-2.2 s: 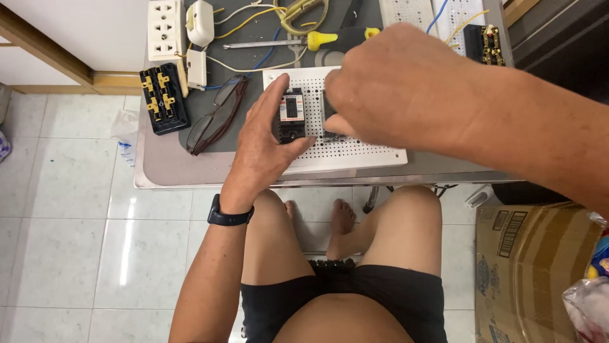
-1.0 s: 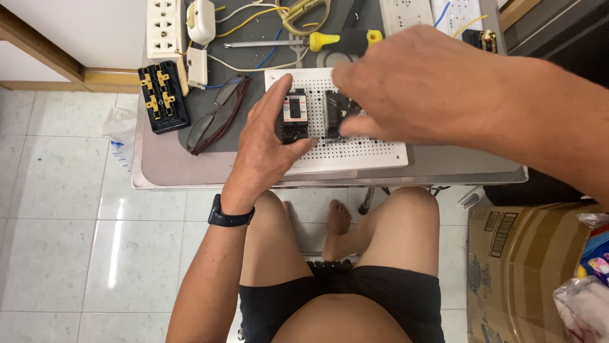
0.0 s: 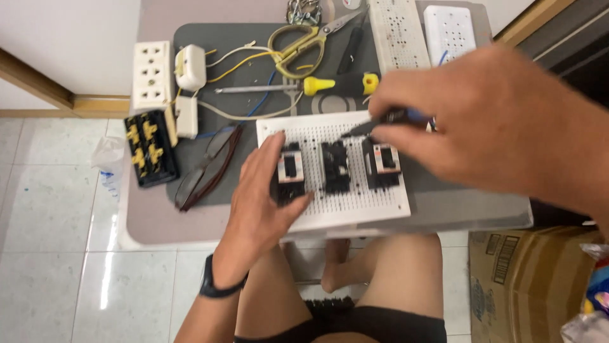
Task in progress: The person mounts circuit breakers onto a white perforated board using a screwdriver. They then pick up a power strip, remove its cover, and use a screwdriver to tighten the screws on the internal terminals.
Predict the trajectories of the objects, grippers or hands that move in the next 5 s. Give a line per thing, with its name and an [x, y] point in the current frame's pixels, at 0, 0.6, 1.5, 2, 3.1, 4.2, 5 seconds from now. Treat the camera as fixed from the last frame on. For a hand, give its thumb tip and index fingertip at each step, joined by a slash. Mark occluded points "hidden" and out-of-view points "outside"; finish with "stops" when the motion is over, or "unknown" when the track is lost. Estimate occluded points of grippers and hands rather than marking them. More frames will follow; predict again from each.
small black screwdriver: [395, 118] [373, 119] hidden hidden hidden hidden hidden
right hand: [384, 143]/[386, 122] [364, 133]/[370, 121] [367, 127]/[372, 142] [359, 125]/[361, 143] [334, 128]/[343, 137] [348, 125]/[358, 127] [334, 126]/[344, 136]

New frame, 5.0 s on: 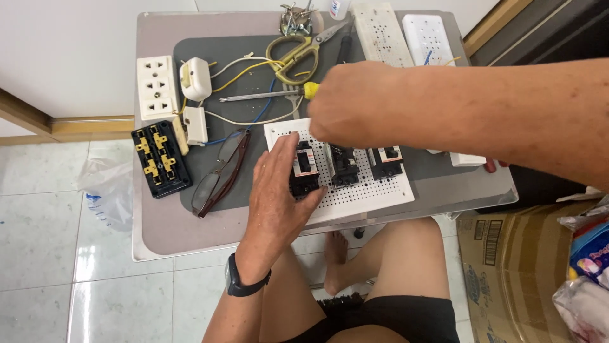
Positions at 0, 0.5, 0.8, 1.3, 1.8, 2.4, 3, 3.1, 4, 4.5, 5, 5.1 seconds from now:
small black screwdriver: hidden hidden hidden [343, 131] [342, 133] [327, 131] [311, 128] hidden hidden hidden hidden hidden
right hand: [344, 120]/[352, 128] [345, 121]/[352, 132] [353, 114]/[355, 119] [351, 126]/[368, 108] [357, 111]/[362, 113] [360, 119]/[371, 121] [362, 113]/[365, 128] [352, 119]/[358, 131] [308, 140]/[329, 160] [316, 116]/[319, 134] [309, 118]/[320, 128] [304, 120]/[316, 129]

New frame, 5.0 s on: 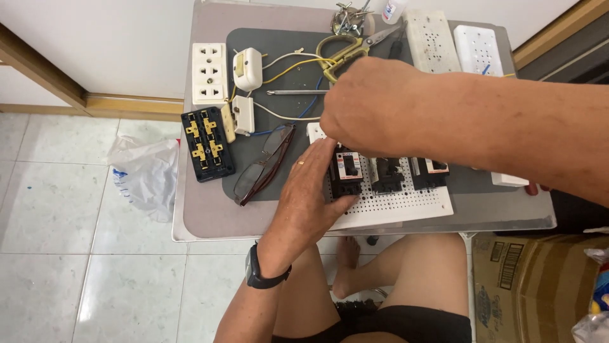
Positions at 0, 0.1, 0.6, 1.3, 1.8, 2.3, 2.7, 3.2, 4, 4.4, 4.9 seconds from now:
left hand: [352, 199]/[337, 135] [352, 198]/[340, 136] [356, 199]/[347, 136] [352, 200]/[336, 137] [354, 200]/[342, 134] [354, 199]/[345, 137] [357, 201]/[342, 133] [342, 203]/[343, 143] stops
right hand: [363, 123]/[371, 134] [357, 125]/[367, 136] [364, 127]/[369, 137] [349, 133]/[362, 128] [365, 123]/[369, 135] [359, 128]/[360, 137] [350, 132]/[361, 134] [415, 148]/[427, 155] [407, 173]/[403, 192] [390, 179]/[398, 195] [392, 180]/[402, 197]

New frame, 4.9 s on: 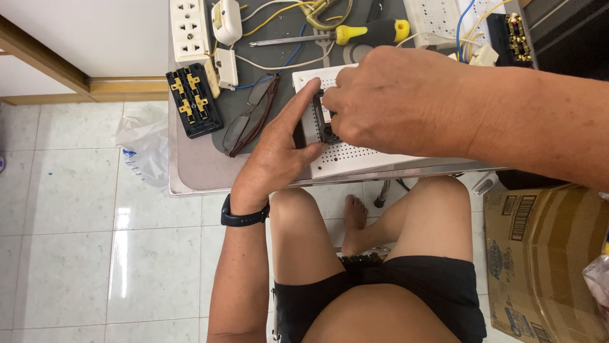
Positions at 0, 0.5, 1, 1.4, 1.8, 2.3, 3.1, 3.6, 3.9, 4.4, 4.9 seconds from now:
small black screwdriver: hidden hidden hidden hidden hidden [460, 112] [479, 194] [543, 107] [504, 68] [460, 60] [450, 56]
left hand: [322, 149]/[315, 82] [324, 147]/[317, 75] [319, 148]/[317, 79] [323, 146]/[316, 81] [329, 140]/[329, 118] [330, 147]/[318, 82] [341, 143]/[330, 85] [416, 131]/[426, 70] [416, 128]/[410, 99] [413, 129]/[410, 110] [415, 129]/[412, 110]
right hand: [366, 112]/[378, 128] [363, 112]/[371, 123] [373, 107]/[370, 128] [372, 106]/[374, 128] [345, 127]/[345, 132] [466, 115]/[444, 112] [486, 203]/[477, 190] [531, 114]/[537, 91] [494, 75]/[498, 62] [467, 61]/[476, 56] [478, 38]/[504, 58]

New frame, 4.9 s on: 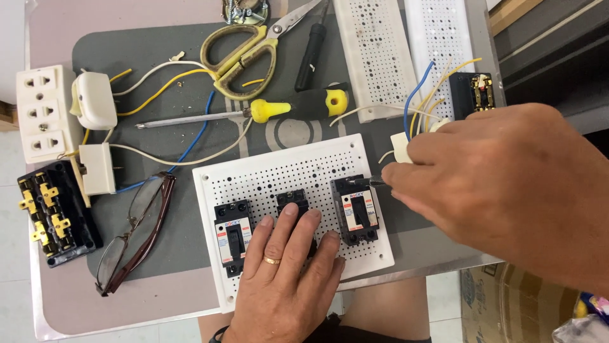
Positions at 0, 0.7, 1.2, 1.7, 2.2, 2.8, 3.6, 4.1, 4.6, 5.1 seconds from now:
small black screwdriver: [379, 181] hidden hidden hidden hidden [357, 182] [354, 181] [352, 181] [411, 224] [380, 248]
left hand: [343, 259]/[336, 239] [341, 257]/[334, 237] [335, 265]/[329, 244] [331, 268]/[327, 251] [329, 276]/[325, 257] [329, 274]/[324, 258] [329, 277]/[326, 259] [330, 270]/[325, 254] [327, 282]/[321, 267] [324, 283]/[319, 271]
right hand: [414, 162]/[447, 200] [397, 181]/[387, 206] [403, 172]/[391, 187] [384, 164]/[368, 174] [355, 177]/[379, 156] [396, 156]/[385, 159] [357, 183]/[391, 160] [376, 161]/[385, 162] [418, 240]/[426, 217] [411, 245]/[416, 243]

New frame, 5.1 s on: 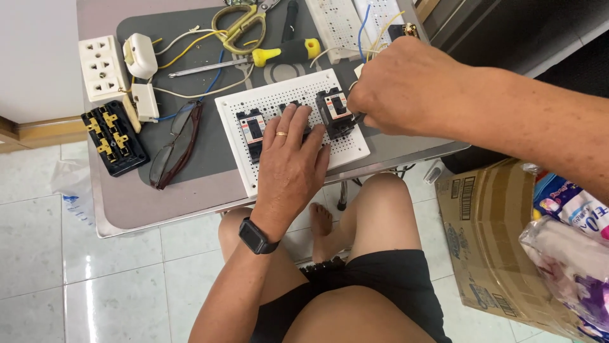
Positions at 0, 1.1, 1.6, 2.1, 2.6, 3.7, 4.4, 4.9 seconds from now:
left hand: [325, 142]/[320, 129] [325, 141]/[320, 130] [325, 143]/[321, 130] [326, 143]/[321, 130] [326, 144]/[322, 131] [332, 149]/[328, 132] [286, 138]/[264, 114] [282, 135]/[256, 116]
right hand: [377, 106]/[381, 108] [358, 100]/[367, 112] [354, 120]/[373, 106] [354, 111]/[349, 112] [370, 100]/[377, 113] [370, 98]/[374, 108] [367, 104]/[377, 114] [371, 111]/[381, 115]

